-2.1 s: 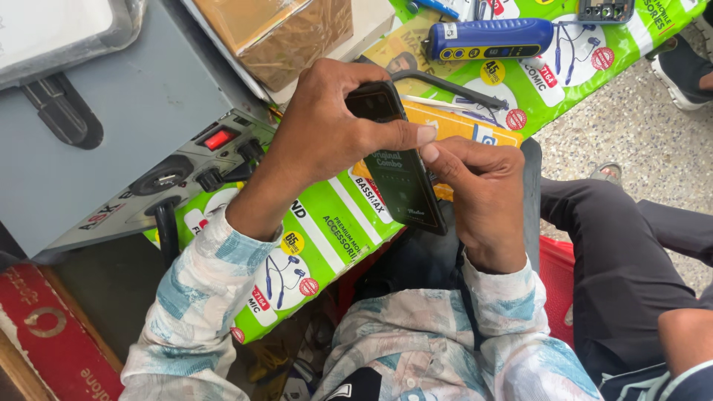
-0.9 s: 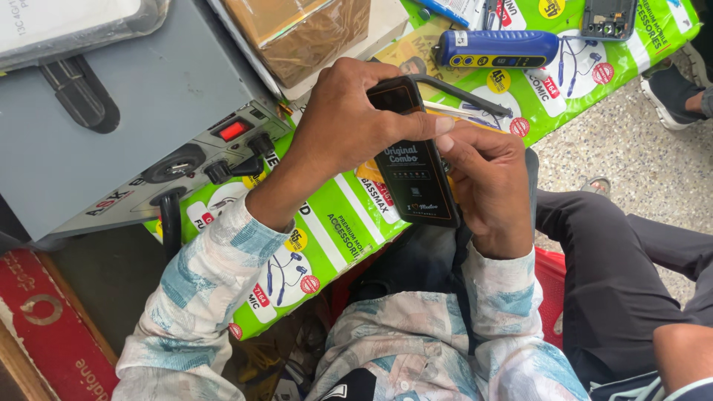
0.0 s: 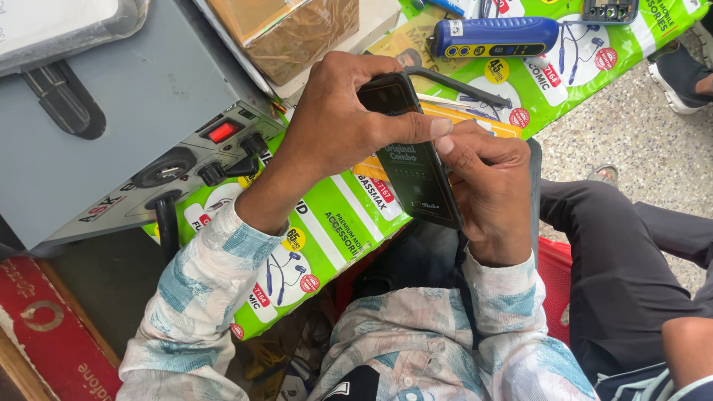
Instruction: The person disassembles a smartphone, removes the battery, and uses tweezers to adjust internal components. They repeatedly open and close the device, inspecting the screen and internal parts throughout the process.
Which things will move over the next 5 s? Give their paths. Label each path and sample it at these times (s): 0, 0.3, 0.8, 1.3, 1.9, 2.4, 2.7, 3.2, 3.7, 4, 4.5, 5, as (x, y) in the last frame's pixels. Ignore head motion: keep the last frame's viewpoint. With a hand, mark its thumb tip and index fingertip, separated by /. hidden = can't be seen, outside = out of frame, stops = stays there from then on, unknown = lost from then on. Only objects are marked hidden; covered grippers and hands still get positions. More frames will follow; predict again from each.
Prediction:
left hand: (439, 131)/(408, 101) (440, 129)/(413, 85) (440, 127)/(410, 100) (428, 113)/(396, 113) stops
right hand: (444, 145)/(436, 140) (443, 146)/(438, 139) (443, 145)/(436, 141) (436, 134)/(429, 139) stops

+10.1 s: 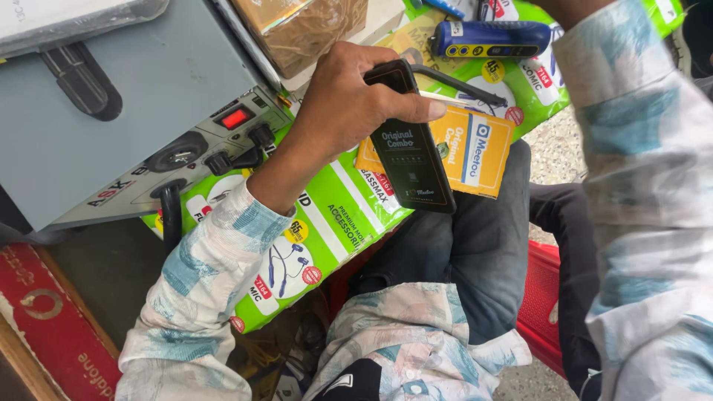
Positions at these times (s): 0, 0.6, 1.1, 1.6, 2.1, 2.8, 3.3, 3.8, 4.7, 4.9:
black smartphone screen assembly: (407, 138) (403, 136) (408, 132) (421, 116) (426, 132) (423, 125) (423, 121) stops
metal tweezers: (448, 99) (439, 92) (484, 101) (537, 111) (541, 185) (532, 163) (532, 158) stops
left hand: (427, 108)/(400, 104) (424, 107)/(398, 101) (430, 107)/(398, 97) (448, 93)/(423, 73) (427, 149)/(426, 114) (428, 136)/(419, 101) (429, 137)/(418, 101) (429, 135)/(416, 97) stops

